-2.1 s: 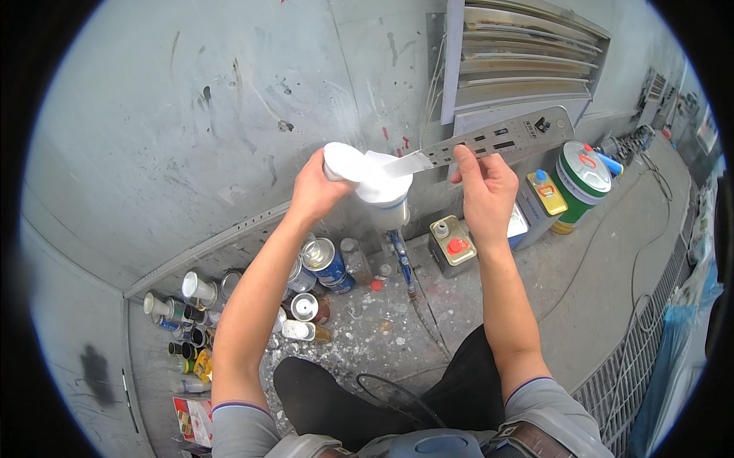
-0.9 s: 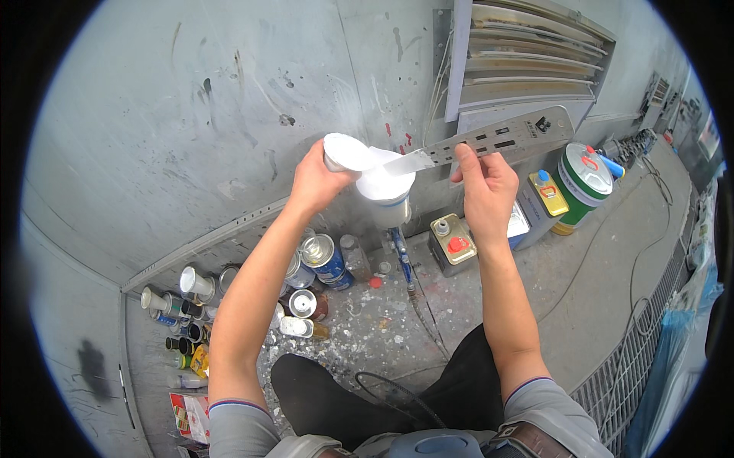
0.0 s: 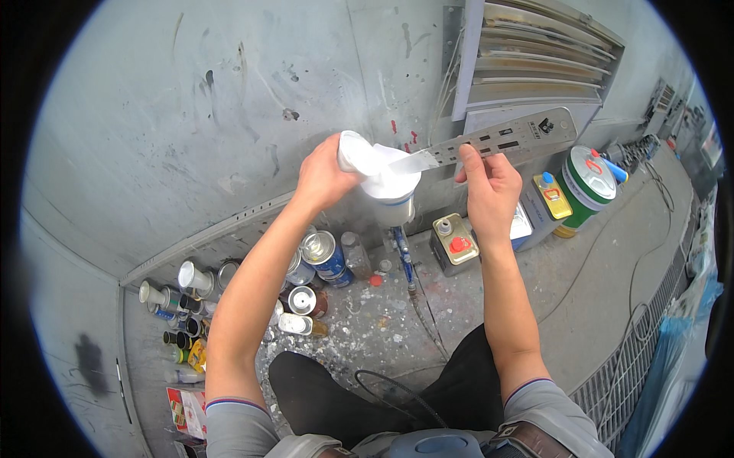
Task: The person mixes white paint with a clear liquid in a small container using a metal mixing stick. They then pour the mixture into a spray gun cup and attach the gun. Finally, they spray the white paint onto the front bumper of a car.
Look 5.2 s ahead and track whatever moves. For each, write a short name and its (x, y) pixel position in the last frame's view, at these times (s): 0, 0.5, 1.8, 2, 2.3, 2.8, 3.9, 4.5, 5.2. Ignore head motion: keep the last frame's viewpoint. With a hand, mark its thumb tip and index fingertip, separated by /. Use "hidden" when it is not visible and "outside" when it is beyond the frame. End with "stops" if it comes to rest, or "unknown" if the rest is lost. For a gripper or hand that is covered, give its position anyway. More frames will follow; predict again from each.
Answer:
left hand: (361, 172)/(347, 137) (359, 174)/(348, 136) (356, 174)/(349, 135) (356, 173)/(349, 134) (364, 169)/(350, 137) (364, 150)/(348, 127) (363, 167)/(345, 134) (360, 174)/(350, 136) (357, 174)/(352, 133)

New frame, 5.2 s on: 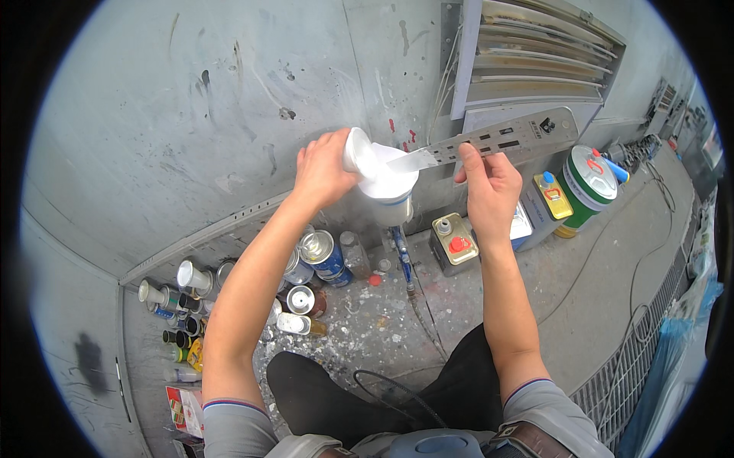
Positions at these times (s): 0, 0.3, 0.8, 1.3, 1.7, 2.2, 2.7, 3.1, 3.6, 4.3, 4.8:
white plastic cup: (357, 151) (356, 150) (357, 149) (351, 145) (360, 146) (295, 161) (267, 249) stops
left hand: (355, 173)/(350, 132) (352, 173)/(351, 131) (350, 173)/(352, 129) (361, 168)/(347, 133) (368, 170)/(352, 132) (305, 169)/(295, 147) (283, 251)/(264, 244) (286, 260)/(266, 254) (340, 212)/(336, 192) (354, 183)/(353, 178) (352, 183)/(355, 180)
right hand: (464, 148)/(461, 159) (463, 150)/(460, 156) (464, 149)/(461, 155) (462, 151)/(459, 157) (448, 159)/(444, 145) (462, 151)/(461, 156) (480, 142)/(477, 151) (475, 146)/(473, 149) (460, 146)/(457, 149) (467, 149)/(464, 155) (470, 151)/(465, 153)

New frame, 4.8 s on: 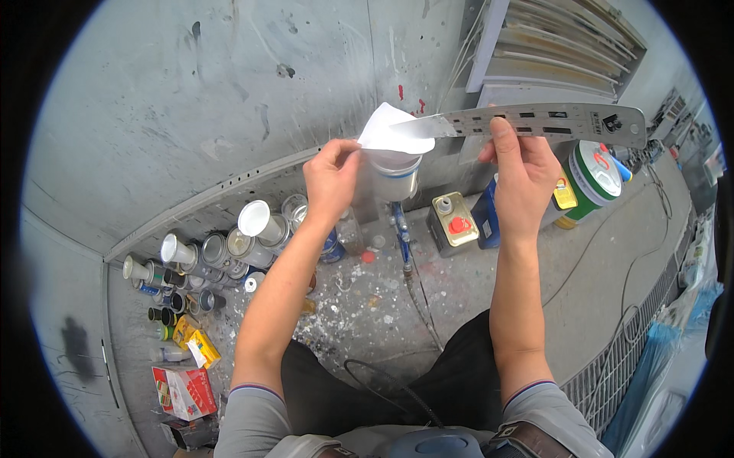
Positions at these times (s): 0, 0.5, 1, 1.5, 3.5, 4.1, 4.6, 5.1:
white plastic cup: (262, 222) (262, 222) (262, 222) (262, 222) (369, 120) (403, 106) (374, 105) (283, 106)
left hand: (353, 152)/(356, 148) (351, 145)/(353, 141) (352, 151)/(354, 145) (348, 170)/(345, 156) (339, 129)/(357, 95) (358, 108)/(388, 85) (348, 132)/(344, 91) (302, 122)/(290, 106)
right hand: (497, 125)/(490, 126) (496, 127)/(489, 126) (497, 124)/(491, 132) (494, 124)/(490, 131) (486, 126)/(482, 136) (486, 133)/(483, 127) (489, 131)/(487, 131) (497, 126)/(493, 142)

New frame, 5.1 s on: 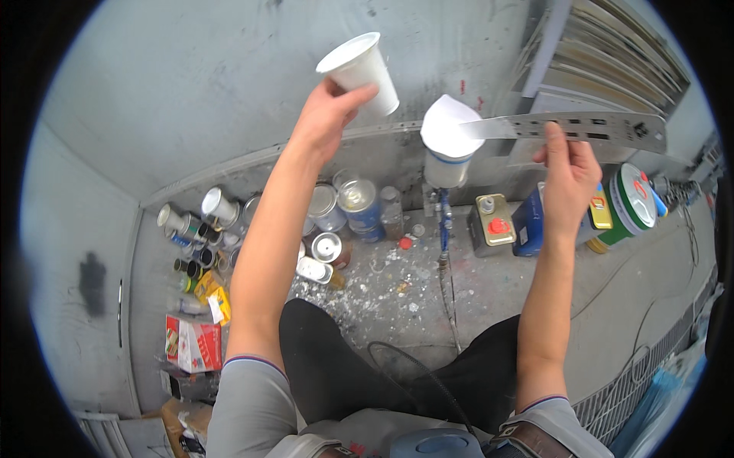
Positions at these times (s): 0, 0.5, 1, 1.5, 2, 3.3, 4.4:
white plastic cup: (360, 76) (300, 193) (306, 177) stops
slotted metal mixing stick: (562, 126) (562, 123) (570, 124) (578, 131) (588, 133) (606, 134) (561, 126)
white paper cone strainer: (452, 128) (452, 128) (452, 128) (451, 130) (451, 116) (436, 109) (444, 105)
left hand: (371, 96)/(358, 82) (319, 202)/(302, 192) (347, 194)/(344, 183) (436, 102)/(433, 102) (426, 88)/(422, 90) (406, 89)/(404, 92) (409, 79)/(404, 79)
right hand: (547, 126)/(543, 141) (557, 121)/(551, 134) (554, 123)/(549, 130) (555, 128)/(549, 135) (565, 131)/(556, 135) (615, 134)/(600, 149) (554, 123)/(544, 137)

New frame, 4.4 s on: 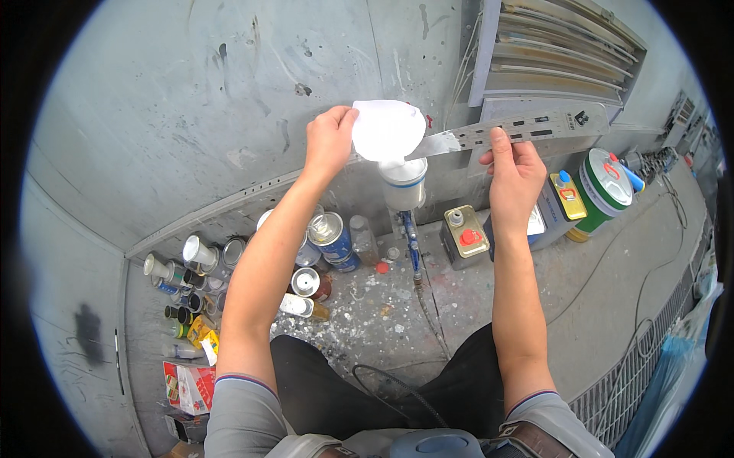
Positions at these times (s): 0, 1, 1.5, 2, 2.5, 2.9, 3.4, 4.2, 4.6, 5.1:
white paper cone strainer: (388, 132) (387, 138) (385, 144) (386, 139) (387, 140) (382, 139) (383, 141) (371, 124) (376, 134) (260, 190)
left hand: (355, 111)/(352, 111) (355, 117)/(353, 118) (354, 119)/(353, 120) (351, 117)/(348, 117) (352, 116)/(349, 116) (350, 115)/(349, 115) (349, 119)/(348, 119) (341, 122)/(347, 129) (345, 130)/(348, 137) (244, 209)/(251, 210)

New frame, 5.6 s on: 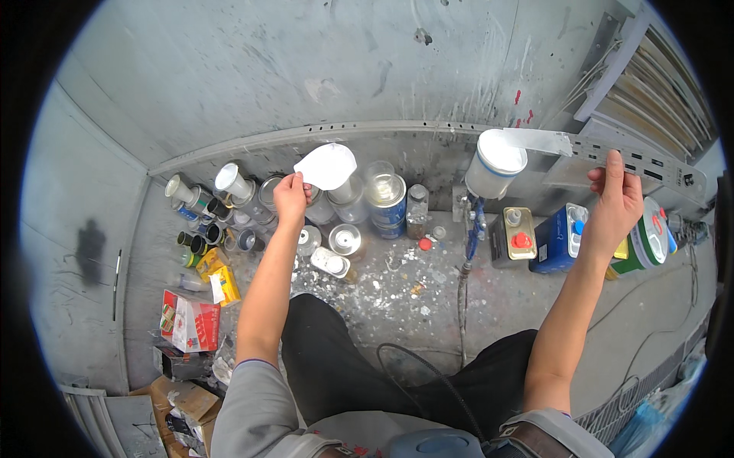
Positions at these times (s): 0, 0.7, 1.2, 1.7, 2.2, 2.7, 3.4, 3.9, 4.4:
slotted metal mixing stick: (608, 140) (602, 111) (549, 88) (527, 96) (536, 82) (533, 92) (533, 98) (535, 88) (536, 83)
left hand: (299, 172)/(306, 176) (107, 434)/outside unknown

